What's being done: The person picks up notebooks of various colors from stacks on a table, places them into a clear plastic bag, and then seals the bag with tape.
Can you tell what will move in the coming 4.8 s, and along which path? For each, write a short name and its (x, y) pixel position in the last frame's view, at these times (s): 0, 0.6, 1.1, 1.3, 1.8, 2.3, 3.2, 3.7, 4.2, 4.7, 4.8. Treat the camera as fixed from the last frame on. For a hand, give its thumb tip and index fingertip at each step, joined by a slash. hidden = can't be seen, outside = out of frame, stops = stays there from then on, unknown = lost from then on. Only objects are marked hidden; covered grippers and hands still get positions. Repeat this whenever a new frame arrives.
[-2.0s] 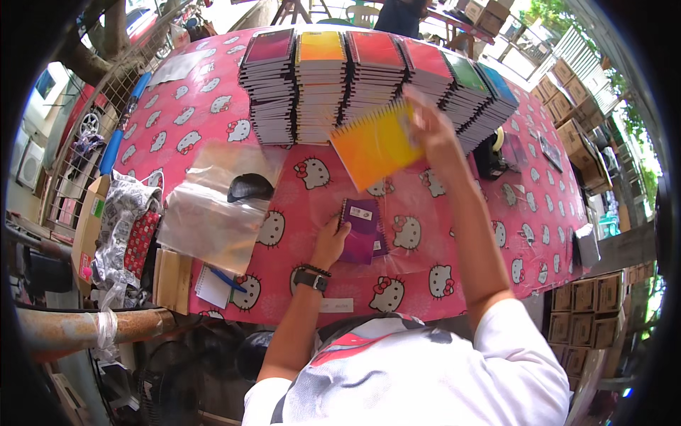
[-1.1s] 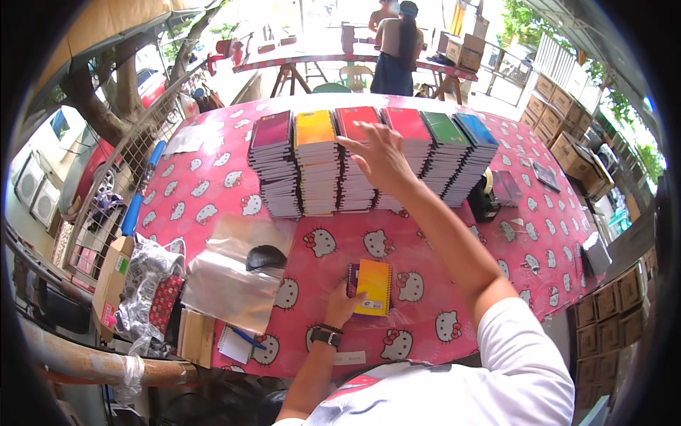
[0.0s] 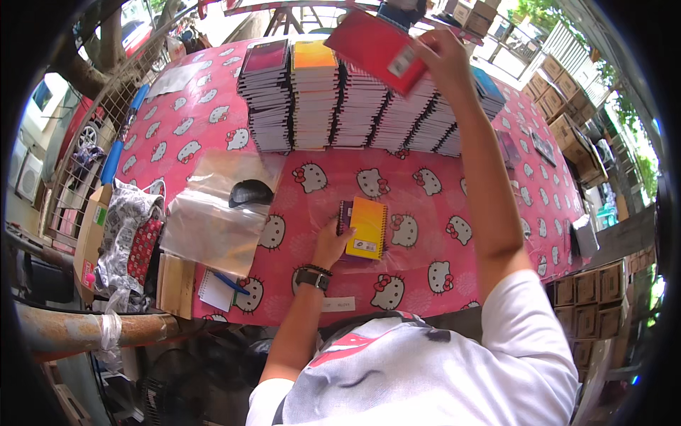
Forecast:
red spiral notebook: (377, 50) (373, 230) (371, 230) (370, 229) (387, 219) (387, 219) (387, 219) (387, 219) hidden hidden hidden
pink spiral notebook: (416, 59) (416, 59) (416, 59) (403, 60) (366, 228) (363, 233) (362, 233) (366, 234) (365, 253) (368, 271) (368, 271)
green spiral notebook: (455, 74) (455, 74) (455, 74) (455, 74) (455, 74) (455, 74) (451, 73) (451, 72) (374, 217) (359, 237) (358, 236)
left hand: (353, 229)/(348, 221) (362, 230)/(351, 224) (359, 231)/(345, 225) (358, 229)/(345, 222) (353, 223)/(349, 222) (359, 228)/(352, 225) (355, 228)/(349, 225) (359, 224)/(351, 221) (336, 218)/(340, 226) (352, 230)/(343, 224) (352, 231)/(342, 224)
right hand: (417, 46)/(415, 39) (395, 221)/(397, 214) (406, 74)/(394, 67) (403, 67)/(405, 63) (384, 240)/(392, 236) (456, 80)/(466, 77) (456, 81)/(471, 73) (458, 90)/(456, 83) (375, 192)/(364, 183) (478, 94)/(494, 90) (476, 99)/(489, 93)

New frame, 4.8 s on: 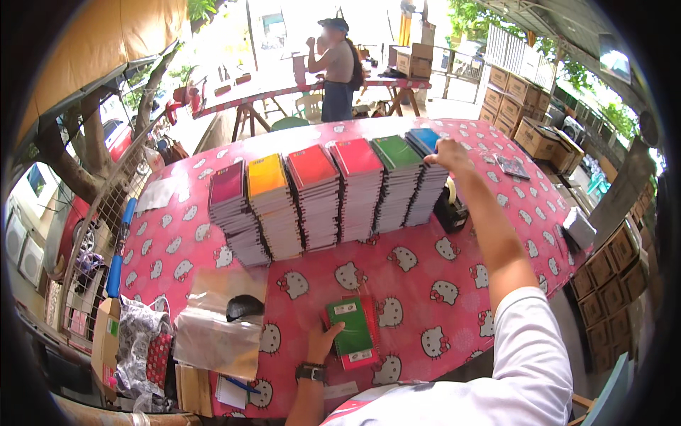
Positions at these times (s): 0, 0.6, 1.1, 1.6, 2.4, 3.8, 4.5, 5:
green spiral notebook: (349, 326) (352, 323) (330, 316) hidden hidden hidden hidden hidden
blue spiral notebook: (426, 141) (391, 258) (358, 331) (376, 325) hidden (364, 299) (360, 302) (358, 302)
bundle of spiral notebooks: (352, 331) (355, 328) (351, 329) (370, 307) (370, 318) (363, 300) (360, 303) (358, 304)
clear plastic wrap: hidden hidden hidden (374, 343) (374, 343) (370, 319) (366, 313) (363, 317)
left hand: (342, 323)/(333, 318) (344, 319)/(340, 316) (321, 310)/(329, 309) (366, 336)/(352, 304) (371, 335)/(354, 305) (366, 303)/(347, 295) (355, 305)/(342, 293) (337, 323)/(329, 312)
right hand: (427, 161)/(439, 149) (434, 254)/(422, 242) (346, 307)/(331, 294) (382, 333)/(378, 294) (373, 335)/(378, 297) (370, 348)/(363, 340) (370, 307)/(365, 287) (361, 308)/(358, 293)

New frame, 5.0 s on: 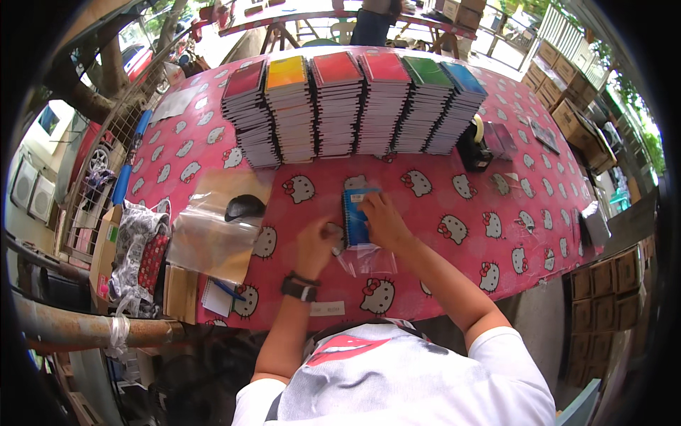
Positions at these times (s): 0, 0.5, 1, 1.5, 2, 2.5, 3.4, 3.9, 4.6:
left hand: (336, 235)/(329, 222) (345, 217)/(346, 203) (356, 230)/(348, 197) (361, 233)/(360, 205) (366, 233)/(362, 201) (358, 237)/(353, 203) (367, 231)/(362, 200) (340, 240)/(342, 223) (353, 258)/(336, 217)
right hand: (363, 224)/(363, 208) (364, 213)/(369, 215) (375, 246)/(371, 200) (357, 247)/(365, 191) (428, 208)/(433, 189) (479, 144)/(481, 149) (358, 213)/(370, 204) (391, 239)/(388, 222) (374, 257)/(378, 217)

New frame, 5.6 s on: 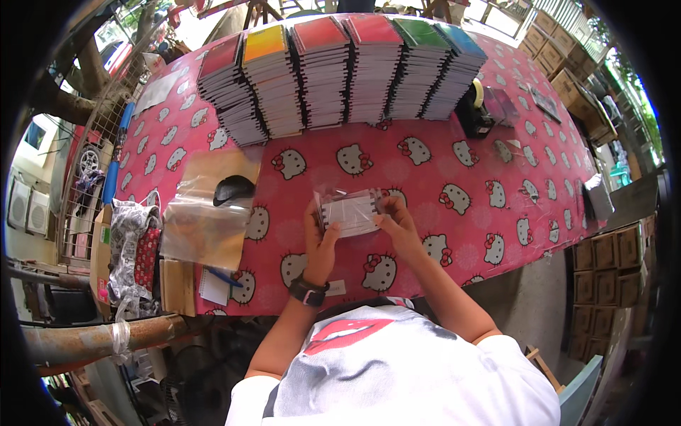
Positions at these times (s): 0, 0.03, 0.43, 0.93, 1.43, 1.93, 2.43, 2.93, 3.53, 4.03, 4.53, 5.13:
bundle of spiral notebooks: (350, 214) (349, 215) (349, 212) (352, 216) (352, 217) (345, 217) (347, 218) (351, 217) (347, 218) (346, 221) (341, 230) (341, 229)
clear plastic wrap: (349, 210) (348, 211) (348, 208) (353, 212) (354, 216) (344, 212) (346, 215) (351, 213) (347, 216) (343, 211) (339, 225) (339, 223)
left hand: (336, 222)/(322, 198) (335, 223)/(322, 198) (337, 214)/(332, 195) (343, 225)/(341, 189) (333, 238)/(335, 232) (304, 240)/(313, 225) (332, 256)/(348, 221) (325, 260)/(344, 219) (330, 269)/(346, 231) (336, 270)/(343, 233) (332, 269)/(344, 235) (329, 269)/(339, 237)
right hand: (375, 216)/(379, 202) (374, 217)/(378, 203) (364, 208)/(363, 192) (386, 210)/(384, 190) (386, 215)/(382, 205) (381, 246)/(371, 225) (386, 260)/(354, 238) (383, 263)/(348, 240) (378, 208)/(347, 213) (364, 235)/(359, 223) (485, 115)/(481, 113) (488, 130)/(488, 135)

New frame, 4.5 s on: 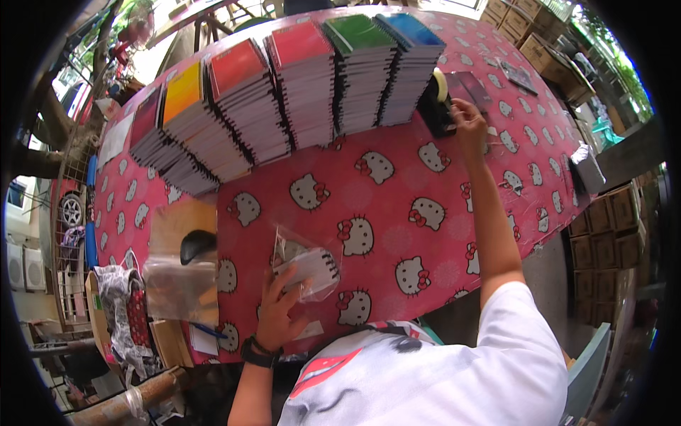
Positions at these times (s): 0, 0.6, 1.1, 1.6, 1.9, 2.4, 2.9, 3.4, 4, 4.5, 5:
clear plastic wrap: (304, 269) (305, 266) (304, 261) (311, 257) (303, 267) (304, 271) (309, 259) (307, 267) (304, 272) (309, 277) (310, 281)
left hand: (305, 313)/(309, 282) (303, 313)/(306, 283) (309, 314)/(313, 275) (306, 294)/(300, 265) (317, 286)/(313, 271) (321, 288)/(285, 235) (306, 260)/(305, 241) (305, 266)/(301, 245) (303, 273)/(295, 259) (337, 300)/(316, 277) (329, 303)/(307, 279)
right hand: (457, 112)/(452, 110) (463, 124)/(463, 128) (308, 240)/(320, 234) (353, 263)/(349, 246) (325, 266)/(321, 259) (327, 280)/(317, 251) (311, 240)/(308, 227) (324, 280)/(312, 240) (314, 282)/(314, 265) (311, 255)/(313, 244) (459, 113)/(459, 110)

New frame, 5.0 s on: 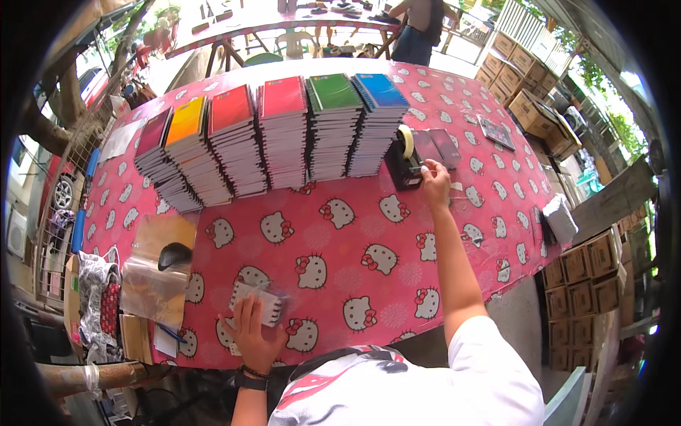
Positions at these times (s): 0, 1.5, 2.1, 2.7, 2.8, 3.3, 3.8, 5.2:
bundle of spiral notebooks: (257, 305) (264, 295) (321, 271) (316, 297) (324, 295) (311, 288) stops
clear plastic wrap: (262, 305) (263, 295) (326, 257) (319, 290) (327, 289) (311, 286) (314, 287) (313, 281)
left hand: (277, 327)/(258, 302) (280, 328)/(253, 291) (313, 306)/(265, 257) (296, 275)/(294, 261) (317, 298)/(317, 288) (284, 323)/(296, 301) (292, 320)/(317, 296) (301, 322)/(322, 295)
right hand: (417, 167)/(418, 164) (271, 280)/(289, 281) (329, 306)/(323, 267) (347, 251)/(346, 247) (355, 274)/(350, 268) (356, 310)/(330, 301) (365, 307)/(328, 310) (397, 182)/(402, 185)

